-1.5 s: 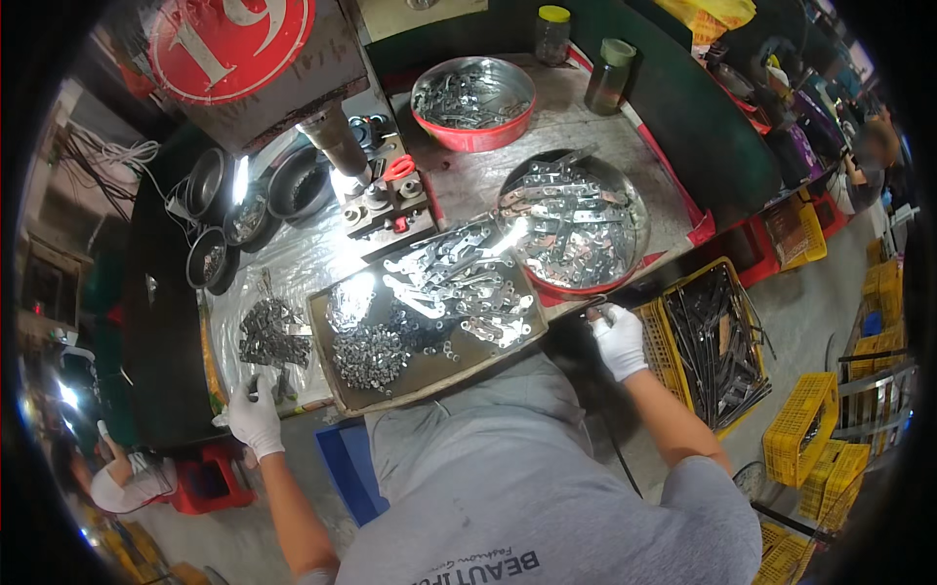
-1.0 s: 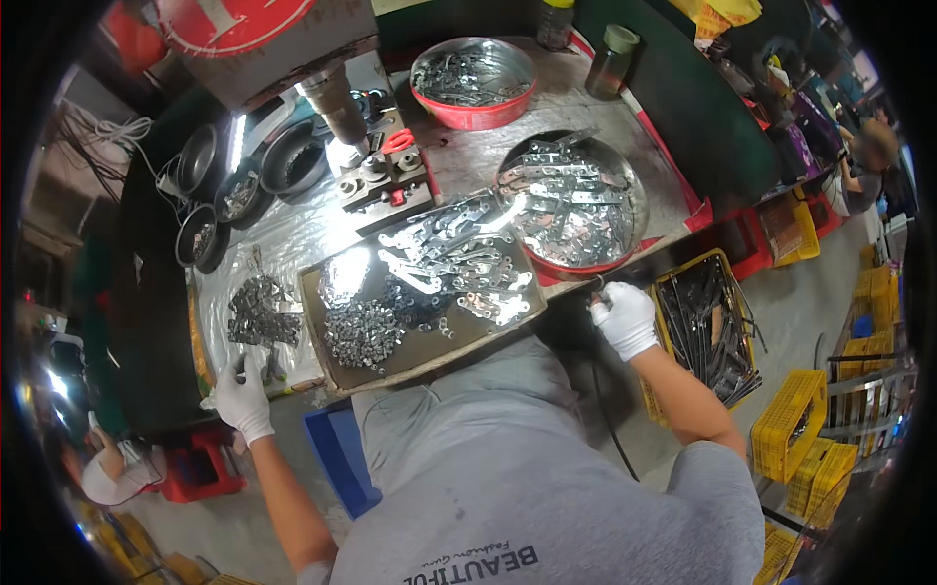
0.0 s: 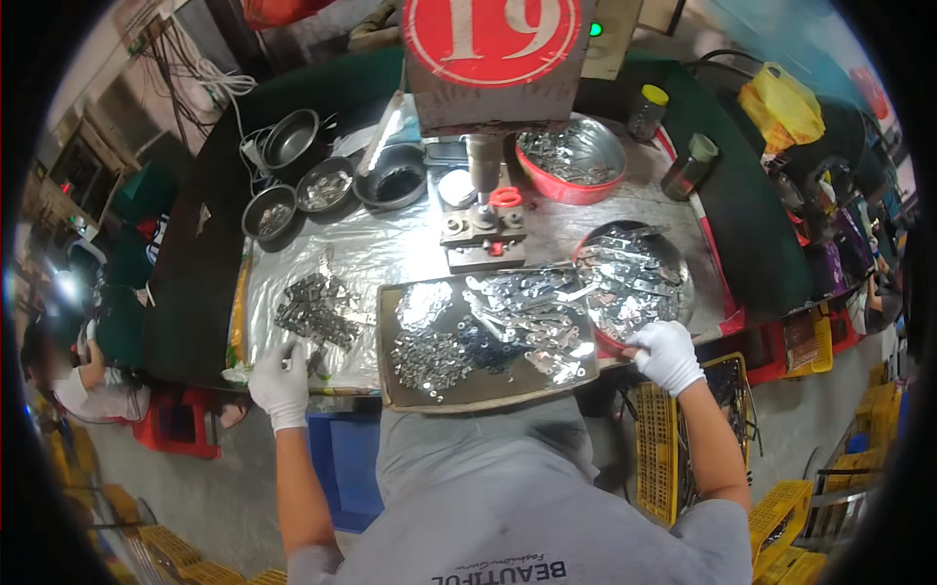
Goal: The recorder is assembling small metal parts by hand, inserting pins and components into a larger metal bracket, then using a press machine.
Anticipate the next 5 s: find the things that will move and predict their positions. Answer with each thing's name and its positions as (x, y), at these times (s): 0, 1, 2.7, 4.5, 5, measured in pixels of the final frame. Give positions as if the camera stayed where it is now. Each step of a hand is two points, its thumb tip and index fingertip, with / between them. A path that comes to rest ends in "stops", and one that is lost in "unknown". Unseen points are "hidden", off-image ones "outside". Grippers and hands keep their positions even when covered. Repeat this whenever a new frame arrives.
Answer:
left hand: (297, 348)/(290, 345) (300, 355)/(293, 354) (331, 398)/(333, 401) (374, 354)/(387, 354) (374, 362)/(370, 363)
right hand: (631, 355)/(633, 348) (626, 264)/(627, 260) (620, 244)/(620, 234) unknown

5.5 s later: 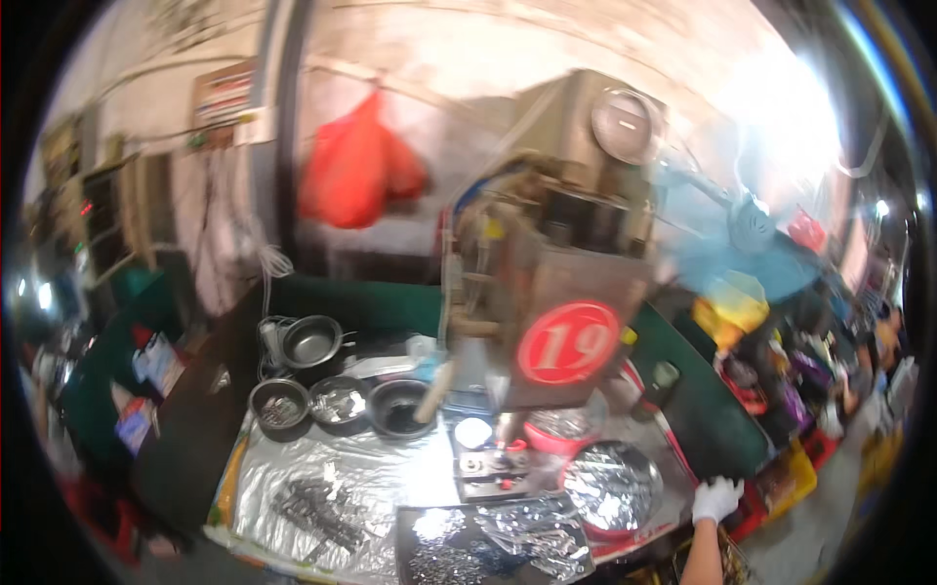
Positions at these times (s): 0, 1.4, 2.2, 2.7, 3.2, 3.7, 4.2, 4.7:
right hand: (708, 486)/(715, 484) (710, 490)/(717, 489) (719, 470)/(726, 468) (609, 286)/(630, 259) (599, 139)/(638, 117) (592, 141)/(628, 116) (603, 144)/(644, 119) (583, 133)/(644, 117)

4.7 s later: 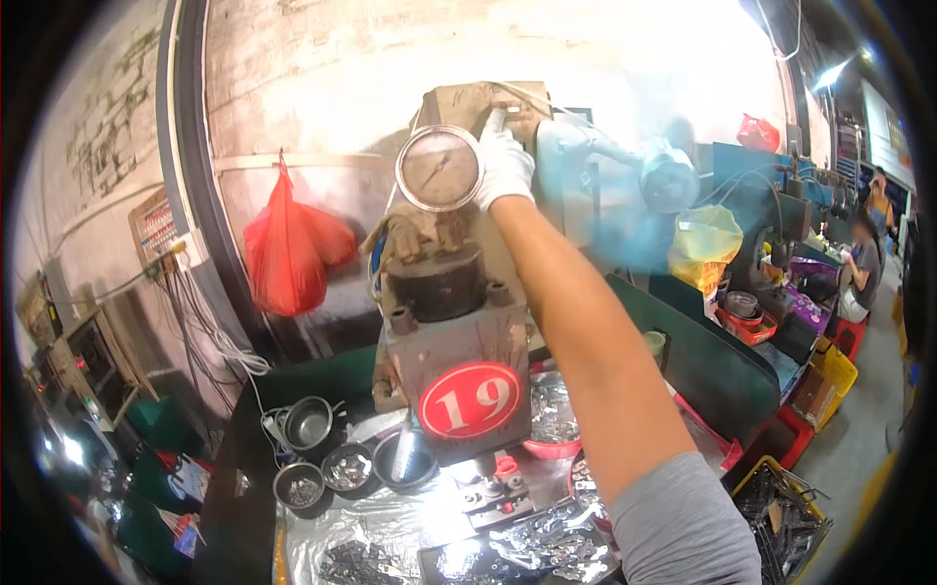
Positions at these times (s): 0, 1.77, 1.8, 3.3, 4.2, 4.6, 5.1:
right hand: (451, 156)/(512, 108) (446, 159)/(507, 112) (446, 159)/(505, 115) (458, 228)/(452, 209) (584, 369)/(579, 346) (593, 392)/(588, 375) (583, 417)/(577, 404)

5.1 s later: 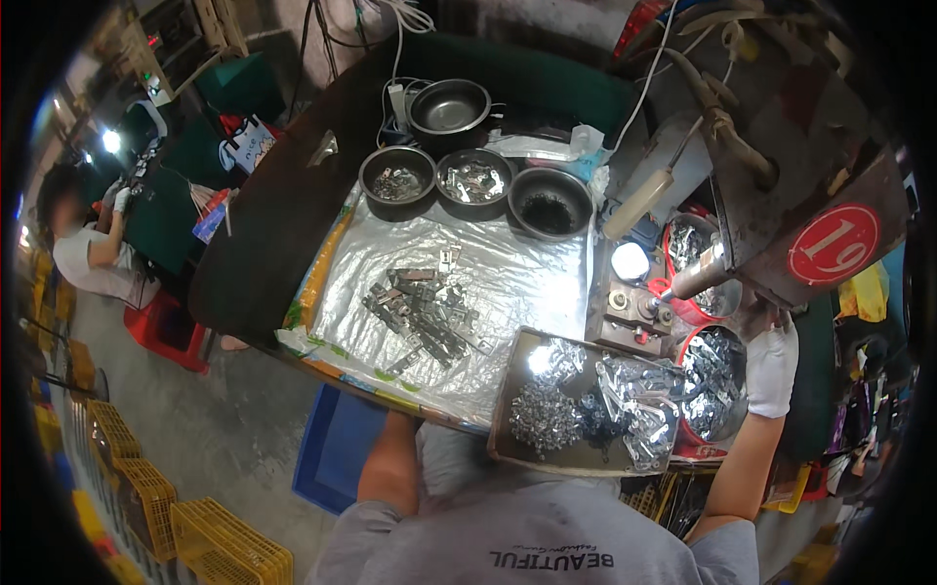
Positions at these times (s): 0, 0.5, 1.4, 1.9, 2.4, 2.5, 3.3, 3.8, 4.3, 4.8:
flat metal bracket: hidden hidden hidden hidden hidden hidden (529, 332) (579, 369) (591, 382) (554, 359)
left hand: (415, 365)/(427, 353) (396, 374)/(407, 361) (335, 385)/(332, 382) (369, 362)/(353, 354) (405, 364)/(391, 352) (405, 363)/(391, 352) (530, 363)/(521, 322) (579, 396)/(569, 352) (580, 410)/(581, 376) (556, 390)/(540, 349)
right hand: (769, 316)/(764, 296) (760, 323)/(744, 309) (592, 402)/(591, 389) (579, 394)/(579, 394) (604, 372)/(605, 370) (605, 369)/(603, 364) (612, 388)/(606, 375) (592, 393)/(591, 376) (590, 412)/(592, 361) (589, 424)/(593, 407)

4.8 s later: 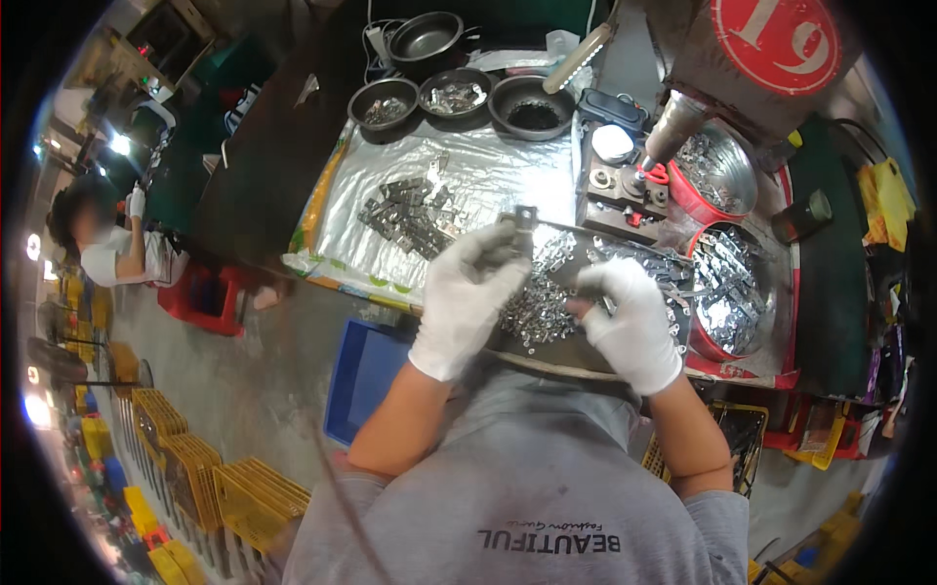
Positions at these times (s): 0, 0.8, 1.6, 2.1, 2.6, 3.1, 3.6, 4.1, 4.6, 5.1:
flat metal bracket: (524, 234) (519, 246) (539, 240) (533, 247) (557, 269) (570, 287) (584, 299) (596, 305) (598, 300) (593, 288)
left hand: (527, 266)/(511, 226) (532, 273)/(509, 221) (552, 270)/(530, 223) (545, 271)/(520, 233) (569, 300)/(544, 245) (577, 320)/(560, 261) (582, 334)/(571, 275) (587, 338)/(583, 282) (590, 337)/(590, 278) (594, 324)/(583, 267)
right hand: (574, 310)/(576, 288) (549, 312)/(559, 286) (553, 314)/(568, 267) (625, 346)/(624, 338) (606, 362)/(613, 361) (613, 363)/(615, 362) (609, 362)/(614, 359) (610, 332)/(608, 326) (597, 328)/(599, 317) (600, 345)/(606, 338)

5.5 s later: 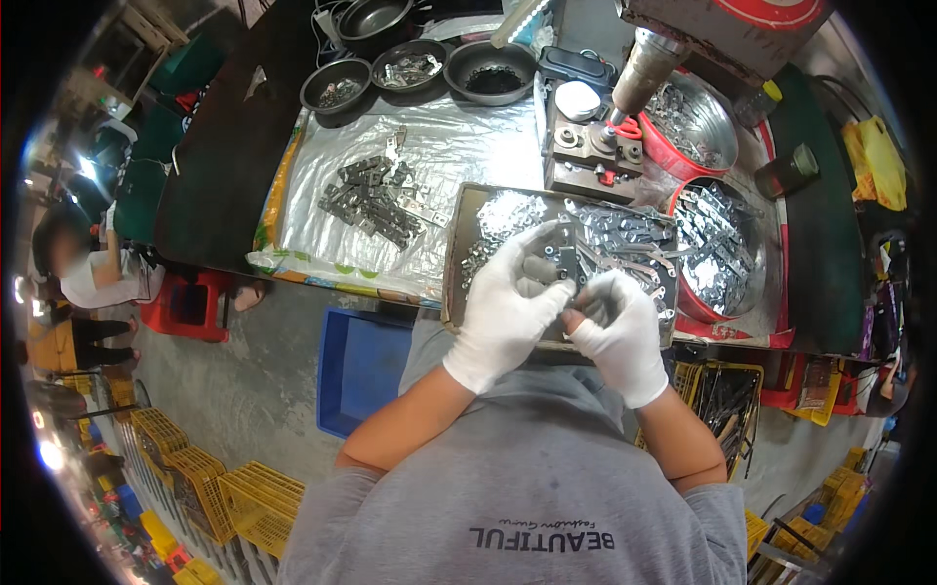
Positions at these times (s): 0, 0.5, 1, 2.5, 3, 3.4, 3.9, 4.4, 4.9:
flat metal bracket: (567, 253) (563, 247) (560, 244) (588, 270) (589, 272) (579, 253) (519, 227) (525, 226) (531, 225)
short metal link: hidden hidden hidden (636, 270) (606, 289) (601, 268) hidden hidden hidden
long metal link arm: hidden hidden hidden hidden hidden hidden hidden (571, 222) (619, 260)
left hand: (569, 287)/(550, 230) (571, 280)/(548, 223) (567, 277)/(544, 221) (588, 306)/(573, 243) (585, 310)/(570, 244) (580, 293)/(562, 229) (526, 262)/(495, 207) unknown
right hand: (565, 318)/(580, 302) (569, 321)/(573, 304) (570, 316)/(575, 301) (652, 282)/(646, 275) (609, 301)/(607, 278) (610, 279)/(615, 255) (573, 237)/(584, 234) (568, 240)/(584, 238) (619, 226)/(615, 243)

